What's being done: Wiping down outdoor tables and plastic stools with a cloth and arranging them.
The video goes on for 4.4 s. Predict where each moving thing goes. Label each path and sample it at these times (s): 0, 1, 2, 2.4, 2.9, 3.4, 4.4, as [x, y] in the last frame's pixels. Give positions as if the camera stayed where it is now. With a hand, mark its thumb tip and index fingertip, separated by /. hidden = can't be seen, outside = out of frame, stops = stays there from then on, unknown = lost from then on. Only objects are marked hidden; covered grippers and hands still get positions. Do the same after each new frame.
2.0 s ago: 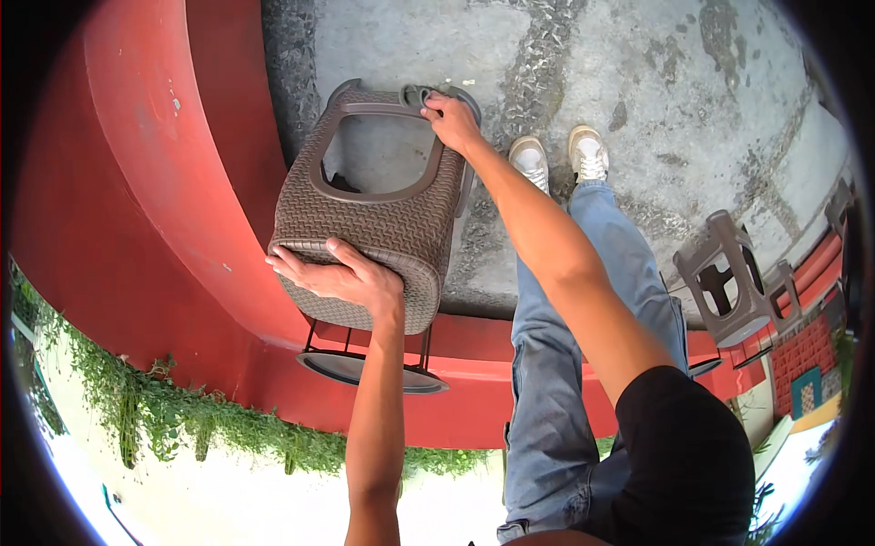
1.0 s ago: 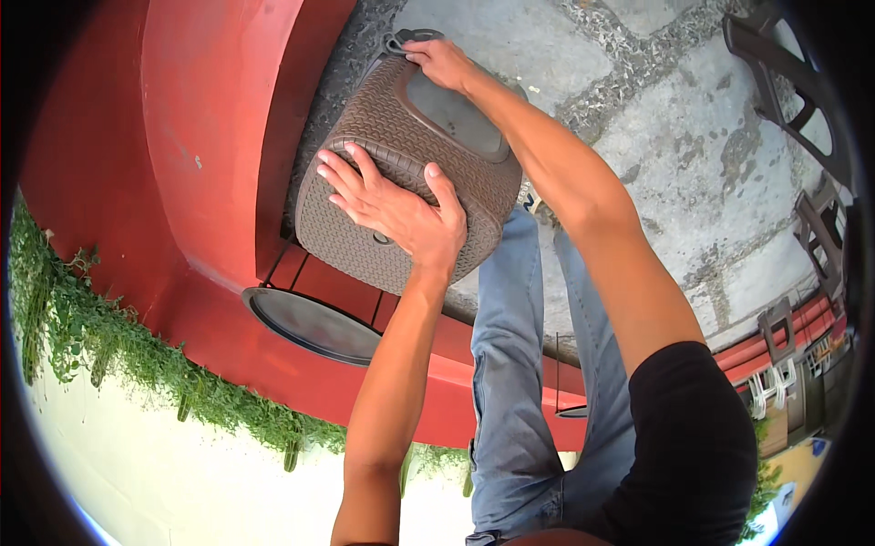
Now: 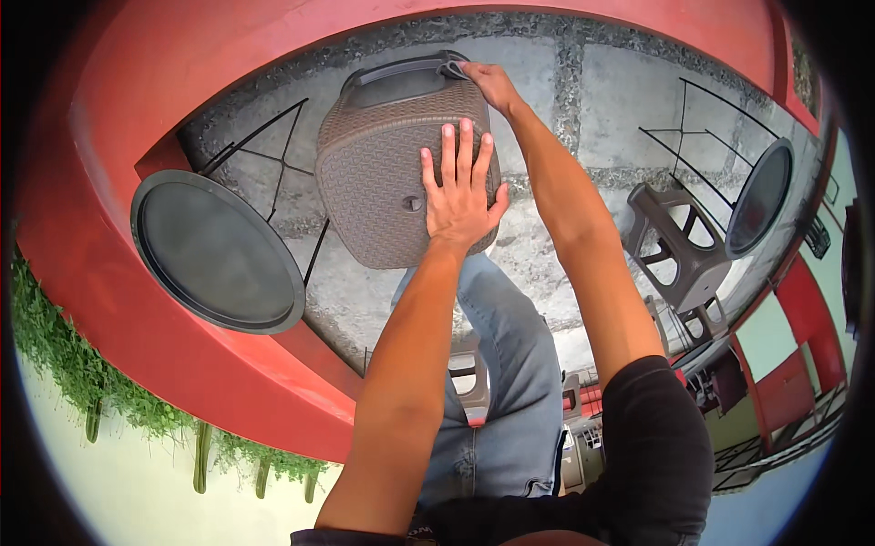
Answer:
dark gray cleaning cloth: [453, 68] [442, 67] [393, 72] [374, 78] [393, 42] [353, 79] [342, 144]
left hand: [505, 186]/[487, 133] [512, 191]/[499, 139] [511, 191]/[506, 143] [513, 191]/[503, 139] [359, 217]/[340, 206] [346, 201]/[342, 196] [351, 197]/[344, 193]
right hand: [462, 62]/[457, 67] [442, 65]/[442, 60] [404, 62]/[405, 63] [382, 70]/[382, 69] [385, 54]/[379, 50] [361, 79]/[358, 80] [340, 139]/[346, 137]

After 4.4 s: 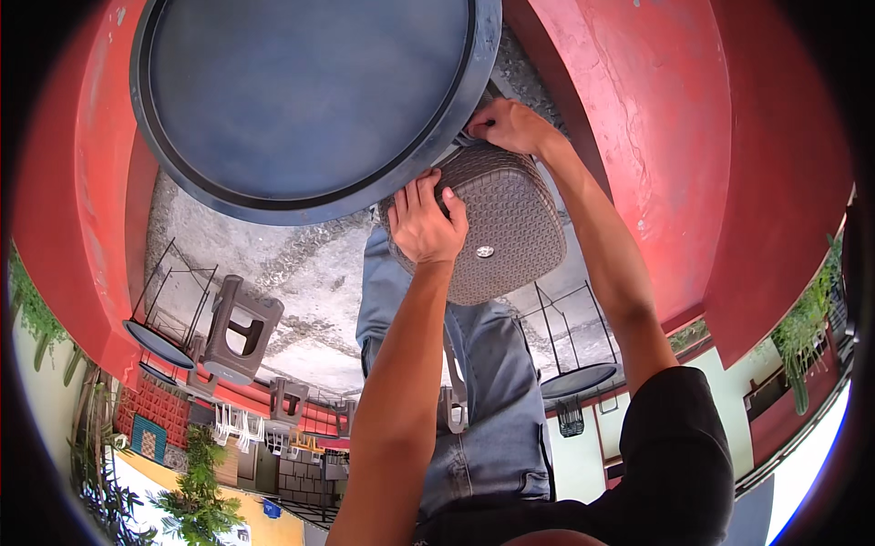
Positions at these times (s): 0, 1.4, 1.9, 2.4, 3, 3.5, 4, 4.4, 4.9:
dark gray cleaning cloth: [468, 135] [503, 155] [452, 159] [382, 196] [395, 146] [400, 116] [425, 109] [452, 103] [499, 94]
left hand: [445, 187]/[434, 171] [429, 181]/[416, 153] [392, 245]/[405, 234] [398, 246]/[408, 234] [407, 254]/[408, 240] [416, 250]/[417, 237] [413, 247]/[417, 232] [400, 252]/[411, 236] [379, 253]/[391, 245]
right hand: [478, 137]/[472, 133] [495, 161]/[512, 146] [443, 177]/[450, 160] [380, 219]/[390, 191] [397, 165]/[401, 151] [406, 143]/[404, 132] [501, 60]/[490, 54] [427, 92]/[415, 85] [507, 108]/[488, 84]

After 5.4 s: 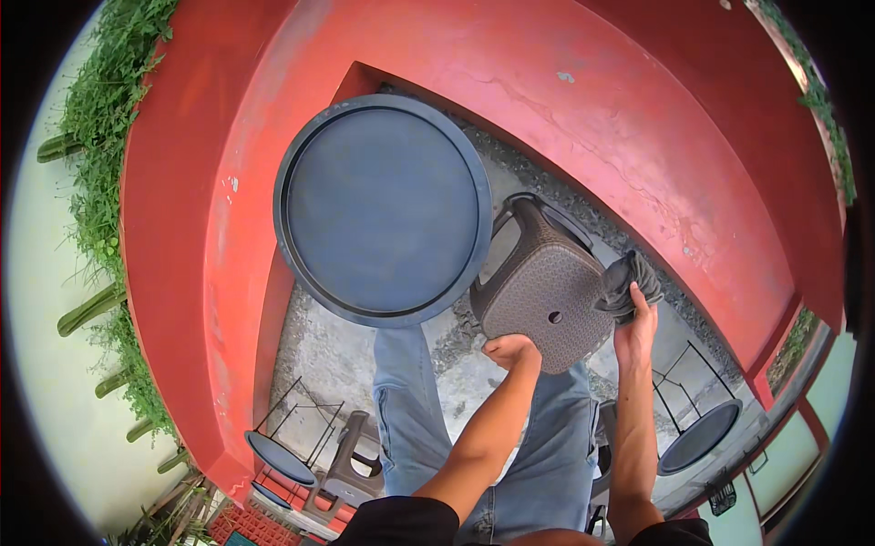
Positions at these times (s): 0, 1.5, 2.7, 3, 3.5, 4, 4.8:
dark gray cleaning cloth: [628, 285] [430, 154] [368, 289] [383, 267] [389, 303] [311, 185] [307, 197]
left hand: [484, 349]/[492, 343] [348, 267]/[346, 180] [354, 255]/[351, 173] [327, 223]/[341, 177] [312, 254]/[316, 255] [312, 252]/[321, 244] [309, 249]/[317, 233]
right hand: [633, 283]/[637, 266] [390, 144]/[424, 130] [342, 293]/[378, 289] [376, 291]/[392, 272] [394, 319]/[389, 317] [307, 192]/[312, 182] [306, 210]/[309, 208]

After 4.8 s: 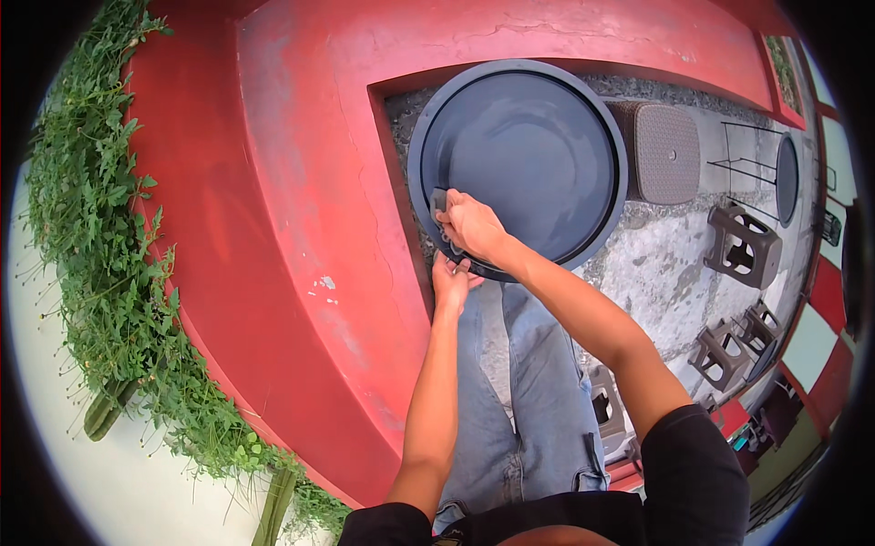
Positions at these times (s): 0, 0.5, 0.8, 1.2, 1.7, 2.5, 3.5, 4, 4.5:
dark gray cleaning cloth: [442, 212] [593, 157] [584, 171] [522, 217] [518, 247] [571, 142] [528, 200] [561, 122] [556, 105]
right hand: [452, 223]/[451, 220] [604, 170]/[597, 161] [586, 187]/[583, 175] [532, 235]/[527, 223] [531, 254]/[527, 242] [584, 160]/[575, 149] [539, 227]/[525, 205] [570, 160]/[555, 128] [509, 121]/[547, 99]

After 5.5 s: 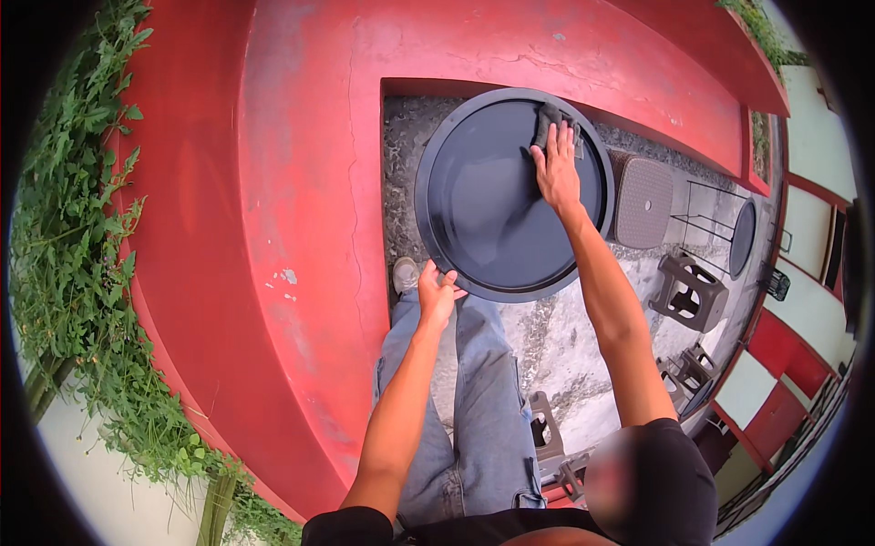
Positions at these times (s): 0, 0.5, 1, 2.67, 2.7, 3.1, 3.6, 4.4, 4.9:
dark gray cleaning cloth: [552, 128] [543, 122] [483, 260] [490, 115] [488, 118] [446, 232] [564, 196] [540, 338] [619, 447]
left hand: [452, 271]/[448, 255] [449, 270]/[447, 256] [443, 271]/[441, 259] [404, 271]/[399, 264] [403, 270]/[397, 263] [400, 256]/[395, 254] [407, 246]/[407, 246] [404, 309]/[400, 304] [364, 428]/[368, 423]
right hand: [526, 147]/[548, 124] [512, 142]/[527, 120] [503, 275]/[479, 272] [470, 153]/[466, 129] [465, 149]/[464, 124] [453, 263]/[433, 250] [548, 221]/[552, 216] [550, 326]/[542, 331] [629, 442]/[628, 441]

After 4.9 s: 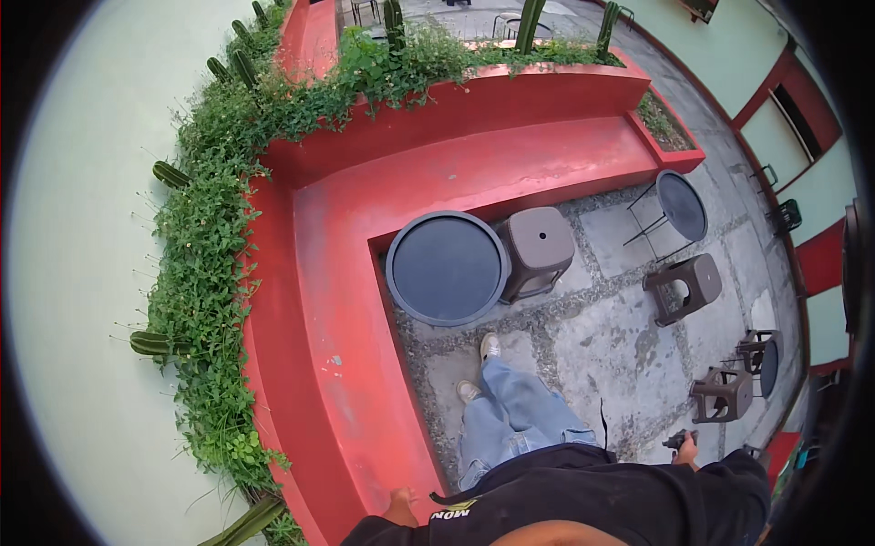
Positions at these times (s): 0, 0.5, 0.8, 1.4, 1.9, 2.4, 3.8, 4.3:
dark gray cleaning cloth: [678, 440] [505, 331] [546, 342] [708, 479] [618, 486] [673, 442] [747, 448] [788, 211]
left hand: [407, 478]/[411, 477] [420, 359]/[421, 354] [446, 421]/[449, 423] [556, 208]/[550, 220] [783, 318]/[781, 322] [819, 397]/[821, 398] [803, 267]/[804, 270] [801, 223]/[805, 225]
right hand: [685, 428]/[684, 429] [518, 344]/[506, 321] [564, 346]/[543, 337] [708, 480]/[707, 482] [619, 480]/[617, 482] [673, 445]/[671, 446] [747, 442]/[745, 437] [790, 216]/[789, 214]

